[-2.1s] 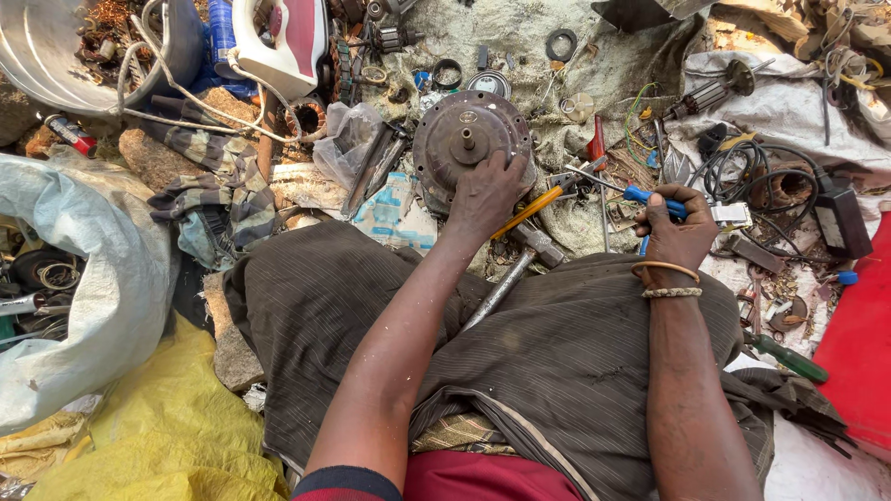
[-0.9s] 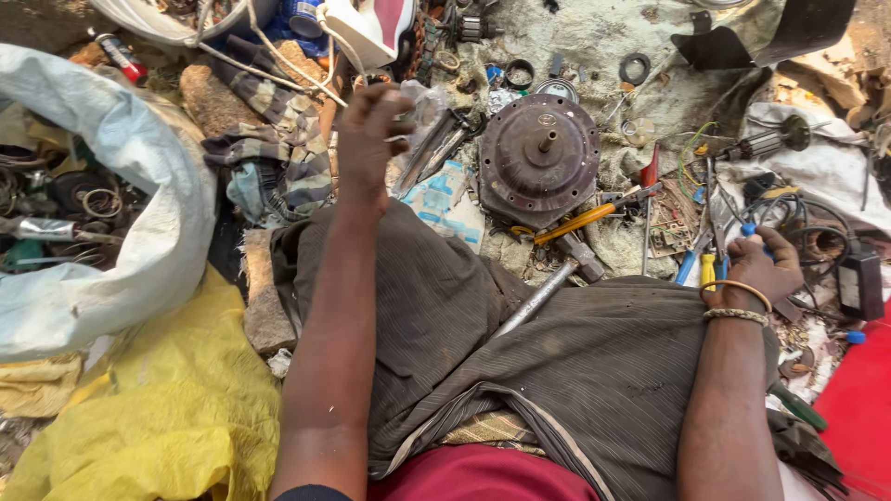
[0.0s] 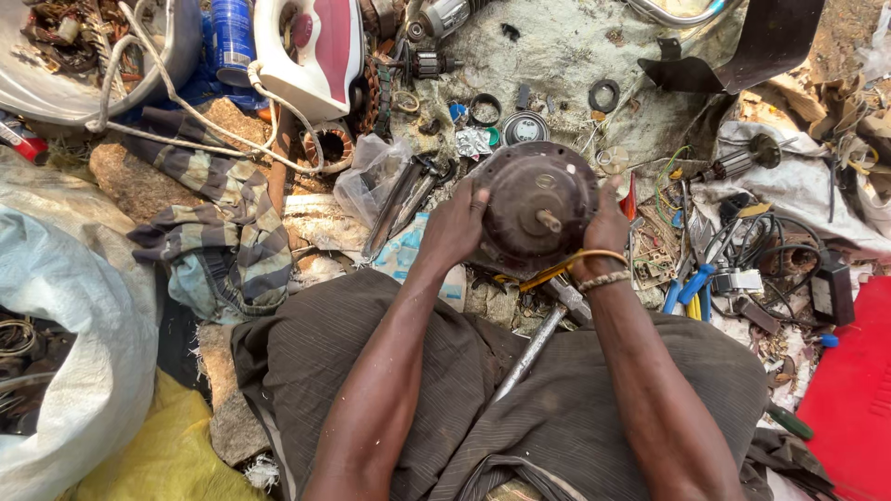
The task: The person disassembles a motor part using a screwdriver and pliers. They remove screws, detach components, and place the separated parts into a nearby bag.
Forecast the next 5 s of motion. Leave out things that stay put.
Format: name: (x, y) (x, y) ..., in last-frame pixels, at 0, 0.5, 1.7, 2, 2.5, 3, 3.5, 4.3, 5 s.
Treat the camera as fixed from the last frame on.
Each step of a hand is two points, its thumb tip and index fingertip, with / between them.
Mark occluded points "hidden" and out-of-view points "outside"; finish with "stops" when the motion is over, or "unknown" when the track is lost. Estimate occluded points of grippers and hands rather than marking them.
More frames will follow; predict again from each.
brown motor housing with bolt holes: (536, 206) (590, 247) hidden hidden hidden hidden hidden hidden hidden
brown motor cover with gold ring: hidden (600, 227) (603, 271) (570, 255) (582, 258) (610, 268) (624, 272) (577, 251) (578, 257)
left hand: (488, 182)/(480, 185) (537, 261)/(546, 222) (554, 256)/(532, 256) (523, 232)/(505, 250) (513, 242)/(505, 248) (534, 250)/(519, 262) (548, 249)/(535, 249) (553, 229)/(524, 233) (540, 227)/(510, 246)
right hand: (622, 180)/(588, 186) (683, 227)/(668, 223) (668, 258)/(654, 223) (628, 255)/(629, 227) (644, 260)/(645, 233) (672, 268)/(669, 239) (695, 275)/(708, 226) (646, 245)/(642, 218) (632, 243)/(624, 229)

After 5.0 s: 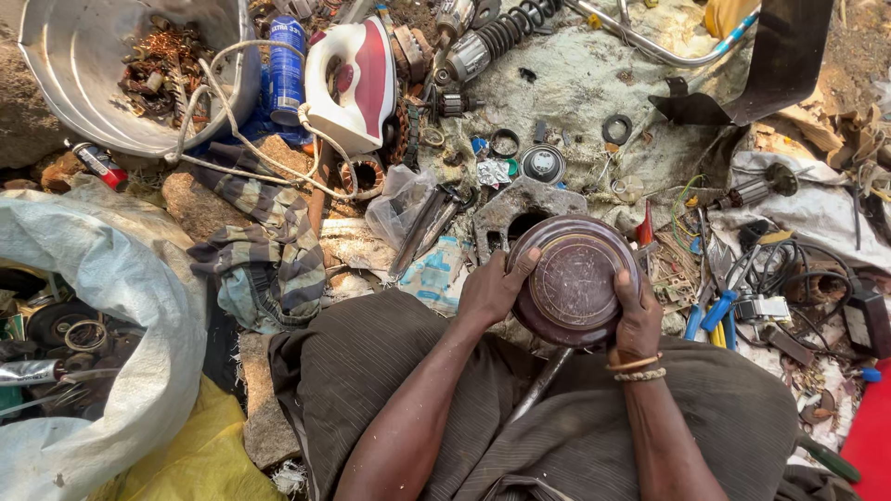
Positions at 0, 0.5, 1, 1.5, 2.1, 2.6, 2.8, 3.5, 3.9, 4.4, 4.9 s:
brown motor cover with gold ring: (574, 280) (570, 276) (574, 258) (596, 251) (659, 199) (616, 206) stops
metal rotor ring: hidden hidden hidden hidden (564, 264) (561, 280) (560, 274) (572, 329) hidden hidden hidden
left hand: (534, 251)/(510, 270) (541, 250)/(512, 253) (519, 231)/(514, 197) (521, 233)/(528, 193) (558, 321)/(552, 291) (529, 309)/(539, 309) (542, 317)/(543, 298) (468, 202)/(442, 163) (440, 160)/(421, 152) (487, 196)/(470, 186) (511, 270)/(502, 252)
right hand: (622, 264)/(618, 252) (619, 265)/(620, 257) (621, 244)/(628, 225) (643, 254)/(665, 222) (654, 208)/(677, 184) (614, 256)/(621, 236) (572, 330)/(582, 289) (596, 318)/(602, 291) outside (605, 259)/(620, 245) (584, 283)/(593, 269)

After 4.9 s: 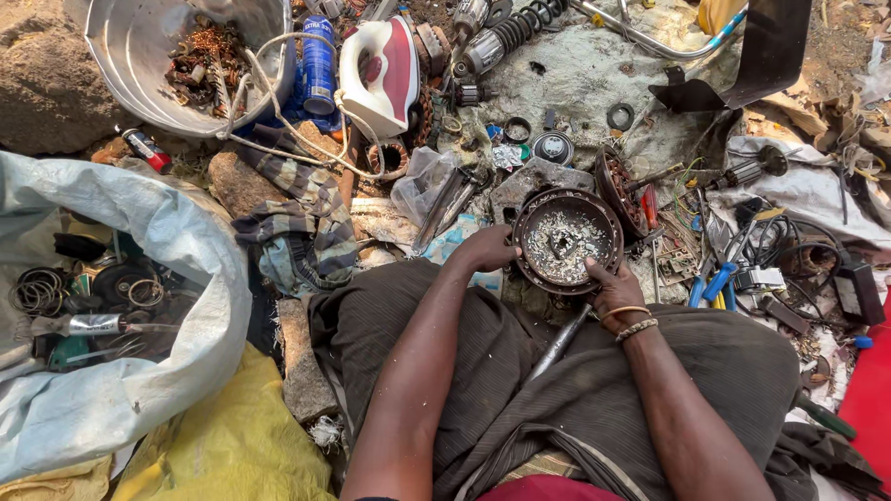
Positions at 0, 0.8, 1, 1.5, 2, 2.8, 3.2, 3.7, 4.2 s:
brown motor housing with bolt holes: (567, 241) (267, 147) (102, 316) (122, 302) stops
brown motor cover with gold ring: (617, 192) (617, 192) (617, 192) (617, 192) (620, 177) (665, 178) (816, 97) (606, 220) (528, 243)
copper-wound stator with shaft: (626, 188) (626, 188) (626, 188) (626, 188) (628, 173) hidden hidden hidden (566, 219)
pale blue woven sack: (114, 303) (96, 314) (82, 314) (148, 288) stops
left hand: (521, 253)/(512, 239) outside outside (319, 289)/(309, 252) (476, 403)/(466, 431) (465, 375)/(460, 410) (463, 367)/(457, 403) stops
right hand: (589, 262)/(596, 252) (277, 246)/(280, 180) (215, 349)/(191, 319) (614, 246)/(626, 232) (602, 210)/(632, 181) (687, 163)/(695, 158) outside/(853, 101) (612, 227)/(641, 198) (552, 265)/(542, 258)

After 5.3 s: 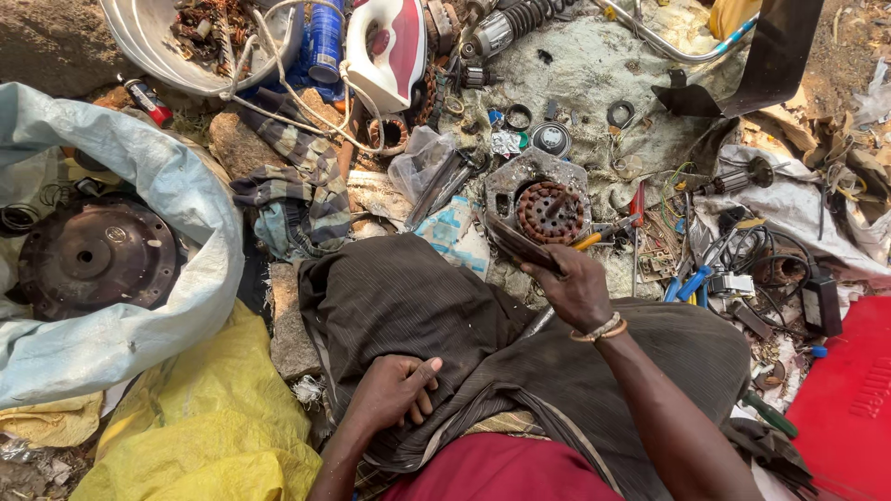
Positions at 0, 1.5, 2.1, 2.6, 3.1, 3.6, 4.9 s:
brown motor cover with gold ring: (521, 245) (36, 274) stops
copper-wound stator with shaft: (548, 213) (548, 213) (540, 223) (537, 115) (509, 107) stops
small round metal cap: (550, 141) (550, 141) (550, 141) (550, 141) (550, 141) (544, 145) (455, 327)
left hand: (437, 359)/(429, 391) outside (419, 367)/(424, 377) (404, 356)/(410, 379) (400, 353)/(405, 379) (399, 356)/(405, 384) (446, 306)/(468, 308)
right hand: (530, 261)/(536, 253) (585, 276)/(583, 265) (541, 213)/(542, 209) (573, 75)/(588, 67) (632, 227)/(635, 215) (563, 155)/(574, 136) (697, 257)/(697, 254)

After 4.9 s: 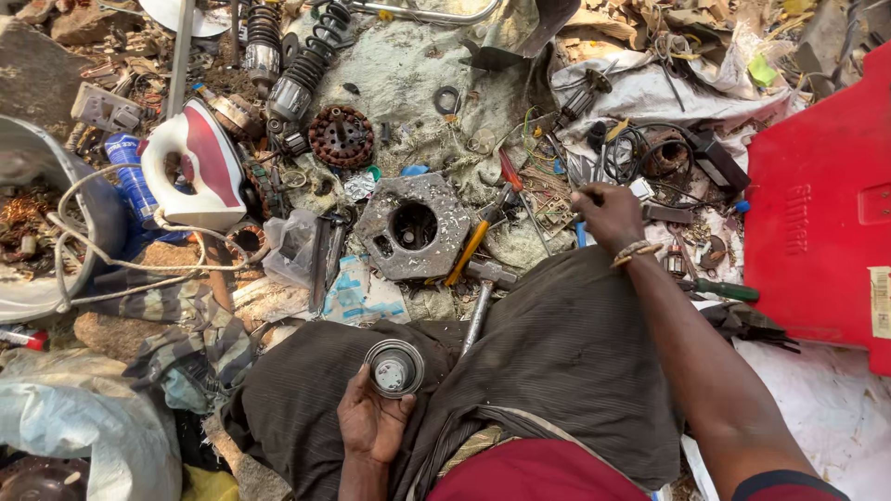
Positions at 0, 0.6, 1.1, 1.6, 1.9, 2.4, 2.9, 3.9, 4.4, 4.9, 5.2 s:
small round metal cap: (393, 370) (406, 354) (396, 340) (401, 290) (408, 278) (408, 270) (412, 265) (420, 260) (422, 260) (422, 257) (418, 252)
long red-handled screwdriver: (522, 195) (533, 202) (543, 201) (509, 298) (524, 309) (499, 307) (490, 297) (457, 240) (438, 225) (384, 232) (406, 221)
left hand: (358, 365)/(380, 356) (381, 339)/(400, 337) (371, 337)/(388, 328) (407, 300)/(396, 282) (421, 294)/(393, 271) (420, 276)/(382, 259) (420, 274)/(384, 254) (425, 275)/(386, 248) (428, 276)/(391, 251) (428, 272)/(393, 243) (426, 271)/(398, 245)
right hand: (569, 198)/(572, 193) (530, 216)/(532, 203) (545, 202)/(543, 180) (540, 355)/(531, 305) (562, 347)/(556, 308) (534, 333)/(532, 304) (525, 321)/(521, 294) (476, 243)/(484, 223) (448, 219)/(465, 193) (393, 224)/(386, 194) (391, 238)/(394, 222)

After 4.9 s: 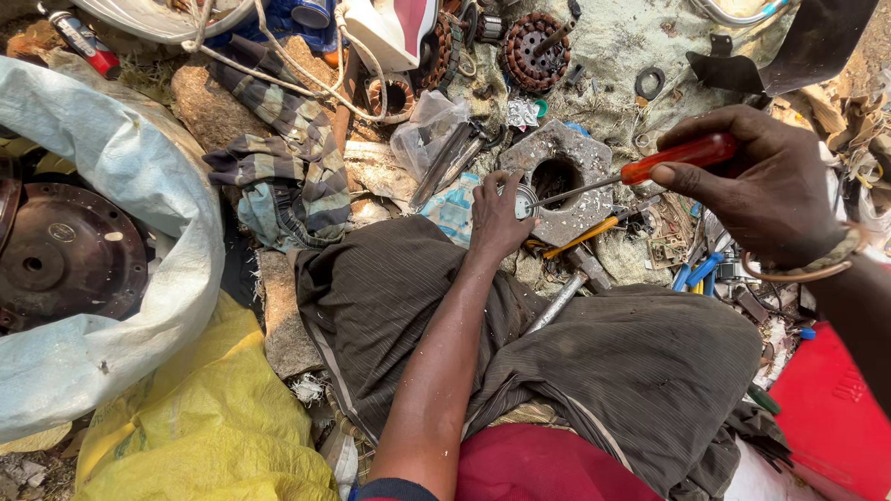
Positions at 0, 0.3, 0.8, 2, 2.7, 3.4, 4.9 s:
long red-handled screwdriver: (620, 177) (609, 173) (605, 174) (612, 179) (699, 251) (709, 257) (626, 222)
left hand: (534, 224)/(517, 175) (531, 222)/(520, 179) (532, 220)/(520, 181) (532, 212)/(535, 199) (518, 185)/(507, 178) (510, 213)/(476, 182) (534, 233)/(548, 214)
right hand: (653, 178)/(665, 143) (586, 181)/(601, 167) (584, 184)/(595, 170) (576, 192)/(592, 172) (662, 251)/(691, 235) (693, 252)/(731, 233) (626, 227)/(646, 207)

